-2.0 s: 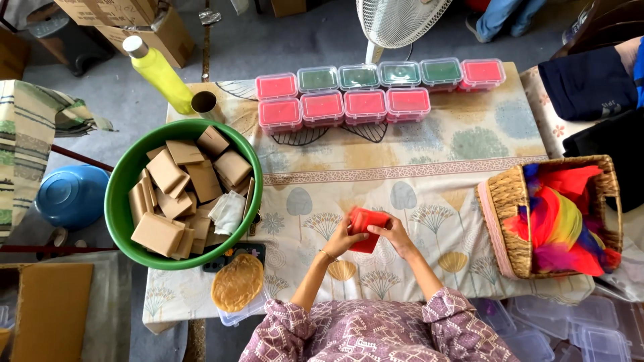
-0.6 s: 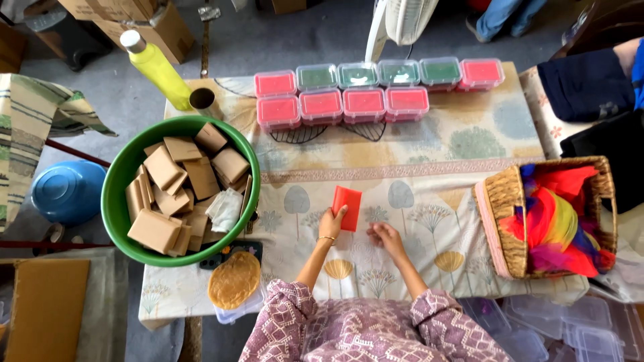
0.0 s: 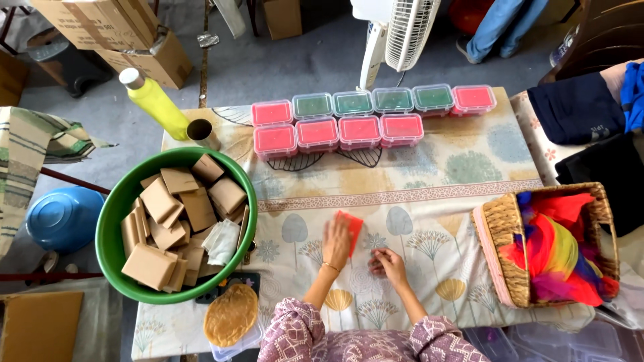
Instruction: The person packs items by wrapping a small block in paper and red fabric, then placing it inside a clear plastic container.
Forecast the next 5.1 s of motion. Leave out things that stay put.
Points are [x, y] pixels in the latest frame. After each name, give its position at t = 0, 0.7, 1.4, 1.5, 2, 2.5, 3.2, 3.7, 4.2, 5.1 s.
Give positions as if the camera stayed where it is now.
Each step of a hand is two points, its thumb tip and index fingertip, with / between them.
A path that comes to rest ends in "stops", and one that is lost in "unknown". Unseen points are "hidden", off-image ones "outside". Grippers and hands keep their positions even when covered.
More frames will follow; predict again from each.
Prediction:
red fabric-wrapped block: [349, 231] [335, 232] [350, 229] stops
small white cloth: [221, 242] [221, 242] [221, 242] [221, 242] [230, 220] [238, 217] [362, 242] [360, 248] [463, 340] hidden
left hand: [348, 230]/[341, 212] [365, 244]/[357, 220] [240, 259]/[214, 249] [200, 275]/[184, 272] [239, 229]/[221, 213] [240, 221]/[228, 216] [349, 248]/[342, 237] [348, 255]/[347, 254] [340, 249]/[342, 245] [318, 253]/[314, 250]
right hand: [378, 251]/[372, 251] [374, 254]/[370, 255] [386, 232]/[383, 231] [386, 228]/[383, 227] [383, 232]/[380, 231] [386, 235]/[382, 235] [360, 240]/[354, 237] [357, 252]/[357, 243] [467, 343]/[469, 338] outside

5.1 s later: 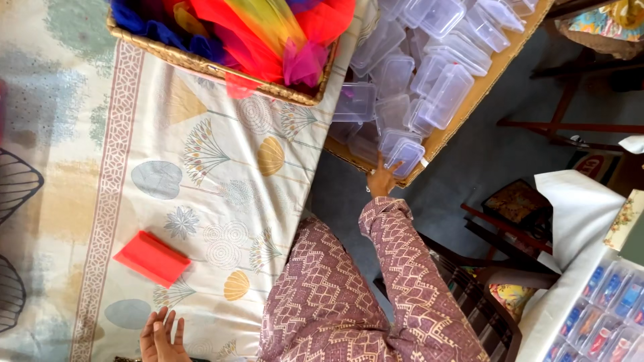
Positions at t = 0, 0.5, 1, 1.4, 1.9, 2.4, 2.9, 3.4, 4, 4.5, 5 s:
small white cloth: hidden hidden [380, 176] [258, 220] [206, 338] [244, 271] [243, 293] [241, 213] [177, 280] [197, 267] [203, 239]
clear plastic container with hinged lid: [406, 157] [396, 160] [385, 151] [192, 213] outside outside outside [185, 246] [155, 277] [153, 290] [161, 287]
left hand: [156, 322]/[155, 317] [150, 326]/[149, 318] [145, 322]/[145, 312] [169, 308]/[168, 289] [182, 327]/[141, 310] outside/[162, 343] [200, 347]/[155, 324] [223, 287]/[172, 295] [220, 261]/[201, 264] [226, 264]/[174, 270] [226, 263]/[180, 267]
right hand: [369, 171]/[386, 150] [373, 167]/[396, 160] [380, 163]/[399, 161] [250, 201]/[261, 179] [182, 323]/[167, 312] [207, 269]/[209, 266] [197, 276]/[196, 270] [213, 205]/[205, 189] [195, 272]/[192, 256] [206, 245]/[185, 248] [218, 224]/[211, 227]

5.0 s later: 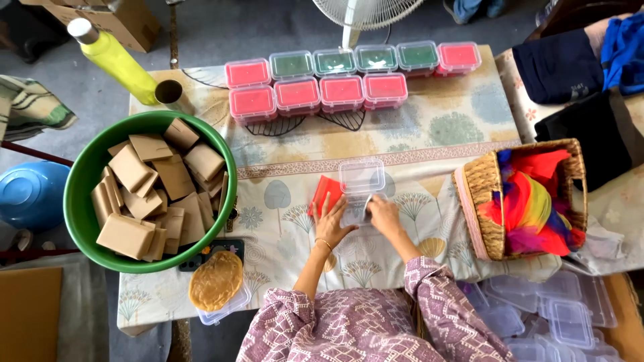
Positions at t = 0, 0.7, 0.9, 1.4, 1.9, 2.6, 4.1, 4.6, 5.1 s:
small white cloth: [367, 206] [369, 201] [362, 199] [374, 198] [358, 200] [351, 201] [359, 202] [369, 209] [359, 203]
right hand: [374, 212]/[368, 209] [368, 211]/[369, 199] [362, 208]/[358, 198] [369, 206]/[374, 200] [356, 211]/[351, 199] [350, 212]/[348, 204] [362, 212]/[358, 202] [366, 215]/[368, 211] [363, 210]/[357, 200]

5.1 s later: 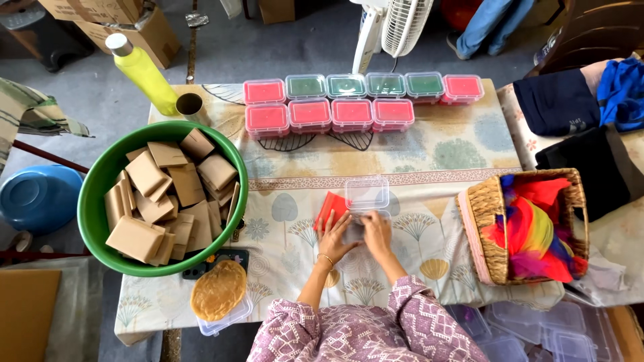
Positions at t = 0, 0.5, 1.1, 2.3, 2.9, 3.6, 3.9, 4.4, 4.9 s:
small white cloth: [362, 220] [362, 221] [364, 232] [356, 229] [368, 222] [372, 230] [355, 230] [375, 226] [361, 226]
right hand: [366, 228]/[360, 217] [359, 225]/[359, 219] [369, 232]/[366, 232] [359, 229]/[358, 224] [375, 222]/[372, 215] [376, 230]/[370, 230] [358, 227]/[354, 225] [378, 228]/[376, 222] [363, 231]/[361, 220]

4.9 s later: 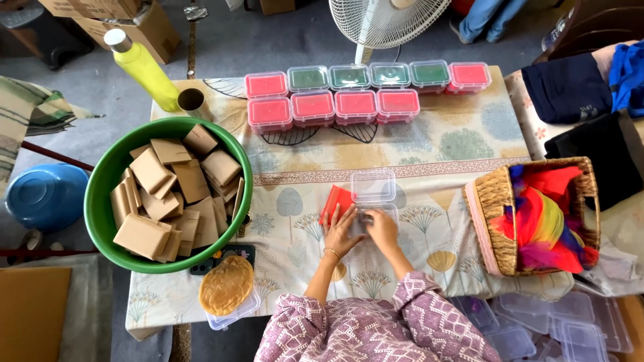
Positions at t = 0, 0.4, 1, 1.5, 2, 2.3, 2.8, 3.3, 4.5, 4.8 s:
small white cloth: [365, 218] [375, 210] [381, 214] [365, 215] [361, 213] [373, 223] [360, 219] [382, 216] [371, 219] [373, 217]
right hand: [367, 223]/[365, 212] [373, 217]/[370, 208] [385, 218]/[380, 211] [369, 217]/[366, 208] [365, 219]/[357, 212] [379, 223]/[373, 218] [364, 219]/[359, 214] [384, 217]/[384, 214] [374, 221]/[371, 215] [374, 216]/[374, 212]

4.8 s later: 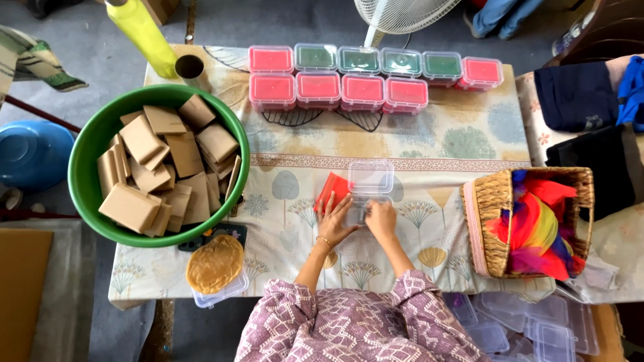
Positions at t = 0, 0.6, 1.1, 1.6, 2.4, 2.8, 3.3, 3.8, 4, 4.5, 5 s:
small white cloth: [367, 211] [374, 211] [372, 207] [351, 213] [364, 209] [360, 215] [376, 208] [355, 213] [365, 217] [353, 210] [368, 208]
right hand: [369, 211]/[368, 206] [378, 210]/[378, 203] [374, 205]/[374, 198] [352, 214]/[350, 203] [367, 208]/[366, 200] [362, 217]/[360, 209] [379, 208]/[381, 203] [356, 218]/[353, 208] [375, 217]/[364, 216] [350, 217]/[350, 212] [373, 211]/[369, 206]

